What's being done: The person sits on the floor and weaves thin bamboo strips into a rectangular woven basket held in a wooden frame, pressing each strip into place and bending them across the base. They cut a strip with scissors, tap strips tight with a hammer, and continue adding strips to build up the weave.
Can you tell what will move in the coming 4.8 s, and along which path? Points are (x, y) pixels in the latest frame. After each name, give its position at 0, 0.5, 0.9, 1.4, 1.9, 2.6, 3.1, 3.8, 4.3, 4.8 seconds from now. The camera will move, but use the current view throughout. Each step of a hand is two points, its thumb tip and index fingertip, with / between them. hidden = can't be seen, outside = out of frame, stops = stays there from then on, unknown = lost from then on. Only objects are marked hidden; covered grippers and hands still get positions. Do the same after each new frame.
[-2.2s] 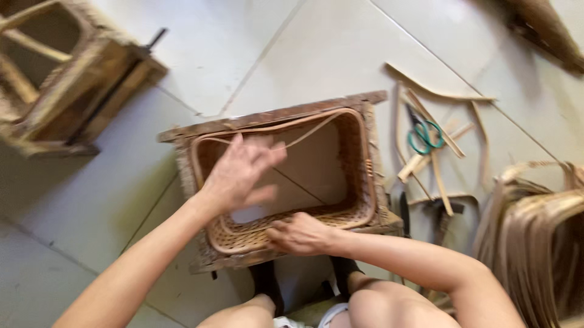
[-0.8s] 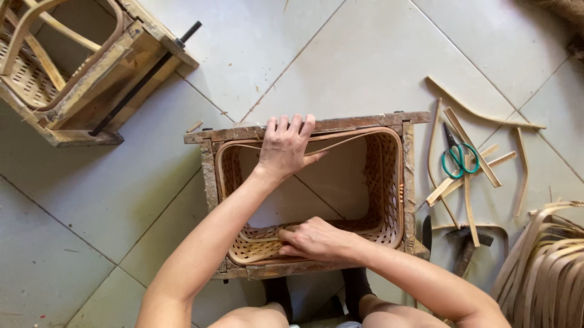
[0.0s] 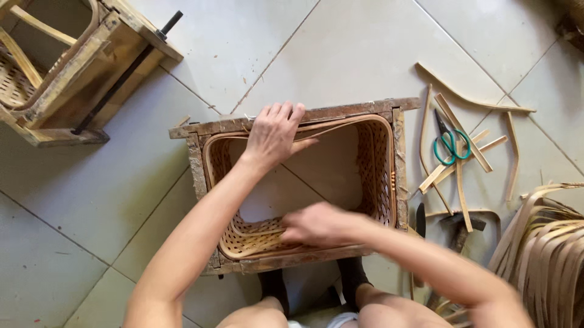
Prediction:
woven basket in wooden frame: (299, 186) (292, 182) (294, 180) (298, 179) (287, 181) (306, 179) (318, 180) (324, 179) (310, 180) (264, 151)
left hand: (315, 144)/(300, 107) (303, 241)/(298, 232) (285, 235)/(280, 223) (292, 258)/(284, 242) (310, 232)/(309, 224) (316, 260)/(321, 221) (319, 255)/(326, 227) (324, 247)/(329, 231) (311, 249)/(320, 226) (252, 232)/(270, 190)
right hand: (289, 238)/(294, 224) (353, 228)/(352, 223) (317, 249)/(305, 237) (340, 247)/(329, 238) (390, 228)/(387, 227) (331, 211)/(334, 204) (224, 198)/(236, 196) (230, 198)/(241, 196) (252, 199)/(254, 191) (442, 202)/(440, 198)

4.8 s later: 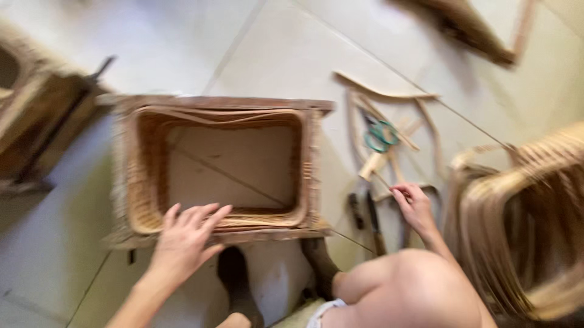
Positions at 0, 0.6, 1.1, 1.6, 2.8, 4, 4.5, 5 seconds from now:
woven basket in wooden frame: (219, 170) (202, 170) (234, 207) (246, 203) (237, 210) (237, 208) (221, 222) (230, 216)
long wavy bamboo strip: (356, 146) (358, 148) (371, 167) (462, 183) (250, 187) (248, 178) stops
long curved bamboo strip: (383, 94) (383, 94) (383, 94) (383, 94) (383, 94) (383, 94) (380, 96) (320, 70)
left hand: (221, 252)/(230, 206) (264, 236)/(271, 222) (279, 285)/(277, 271) (325, 230)/(310, 203) (318, 199)/(315, 191) (309, 220)/(303, 217) (293, 267)/(288, 254) (300, 250)/(287, 221)
right hand: (395, 189)/(394, 185) (375, 186)/(379, 181) (408, 195)/(412, 192) (470, 90)/(465, 90) (218, 149)/(221, 135) (381, 106)/(379, 97) (373, 99)/(371, 89) (346, 96)/(333, 96)

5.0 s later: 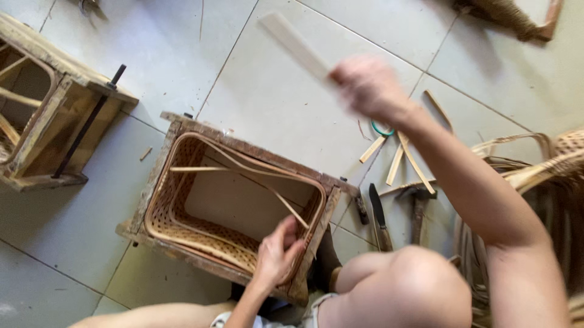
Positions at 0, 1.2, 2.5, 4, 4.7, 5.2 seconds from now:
woven basket in wooden frame: (235, 208) (241, 205) (241, 205) (228, 152) (243, 170) (246, 170)
long curved bamboo strip: (315, 64) (248, 183) (262, 172) (246, 166) stops
left hand: (305, 242)/(293, 214) (307, 207)/(304, 200) (296, 178)/(291, 173) (232, 221)/(233, 190) (277, 237)/(273, 206) (322, 206)/(324, 196)
right hand: (347, 88)/(335, 89) (225, 161)/(222, 153) (273, 195)/(274, 182) (371, 170)/(370, 163) (382, 201)/(389, 187) (353, 207)/(349, 190)

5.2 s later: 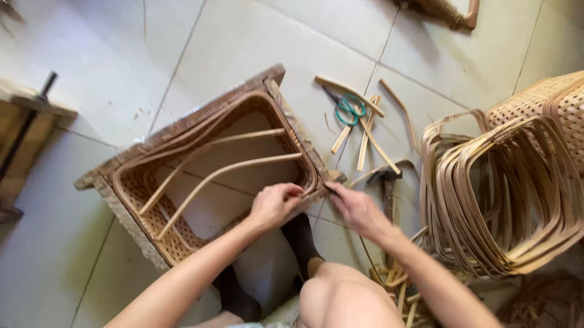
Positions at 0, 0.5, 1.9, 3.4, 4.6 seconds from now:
wooden-handled knife: (365, 211) (383, 184) (372, 179) (358, 193) (351, 228)
left hand: (299, 203)/(300, 192) (294, 204)/(292, 197) (291, 204)/(289, 198) (293, 208)/(289, 197) (245, 256)/(247, 209)
right hand: (330, 199)/(324, 183) (324, 201)/(312, 183) (316, 202)/(311, 187) (327, 178)/(334, 176) (367, 193)/(368, 192)

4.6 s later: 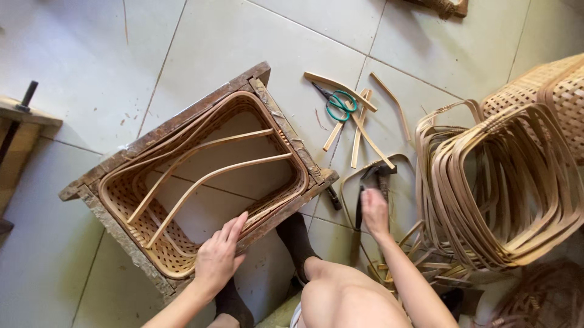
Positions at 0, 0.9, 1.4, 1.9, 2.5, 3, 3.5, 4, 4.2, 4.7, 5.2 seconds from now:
woven basket in wooden frame: (203, 184) (217, 179) (220, 178) (217, 179) (204, 191) (218, 190) (225, 186) (229, 184) (229, 185) (222, 188) (222, 188)
short thin bamboo strip: (371, 143) (371, 143) (371, 143) (371, 143) (371, 143) (384, 136) (315, 144) (253, 168) stops
hammer: (381, 191) (358, 165) (265, 162) (306, 203) (385, 202) (340, 220) stops
left hand: (245, 259)/(245, 209) (261, 241)/(253, 209) (263, 240)/(256, 208) (262, 241)/(255, 210) (253, 255)/(247, 224) (275, 244)/(266, 218) (280, 242)/(273, 219) (283, 244)/(276, 220) (283, 243)/(275, 220) (231, 145)/(221, 131) (218, 130)/(213, 128)
right hand: (365, 189)/(366, 188) (370, 175)/(372, 164) (323, 155)/(323, 138) (345, 202)/(345, 185) (384, 209)/(396, 200) (405, 149)/(406, 148) (351, 97)/(338, 89) (255, 106)/(252, 119) (254, 107)/(251, 120) (245, 117)/(252, 124) (239, 126)/(246, 128)

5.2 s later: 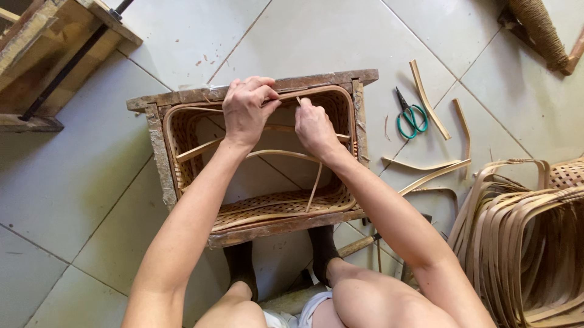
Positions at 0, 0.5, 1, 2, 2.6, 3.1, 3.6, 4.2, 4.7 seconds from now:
short bent bamboo strip: (421, 167) (418, 167) (435, 107) (299, 172) (300, 168) (301, 167) (298, 163) stops
left hand: (277, 103)/(273, 99) (271, 220)/(264, 201) (276, 236)/(275, 215) (266, 108)/(265, 95) (264, 107)/(261, 96) (267, 100)/(265, 94) (245, 113)/(241, 102) (245, 110)/(241, 103) (240, 108)/(233, 104)
right hand: (296, 105)/(302, 109) (393, 153)/(396, 142) (426, 86)/(424, 83) (294, 110)/(297, 108) (286, 115)/(292, 111) (287, 116)/(291, 111) (257, 110)/(255, 74) (257, 109)/(254, 74) (279, 91)/(274, 68)

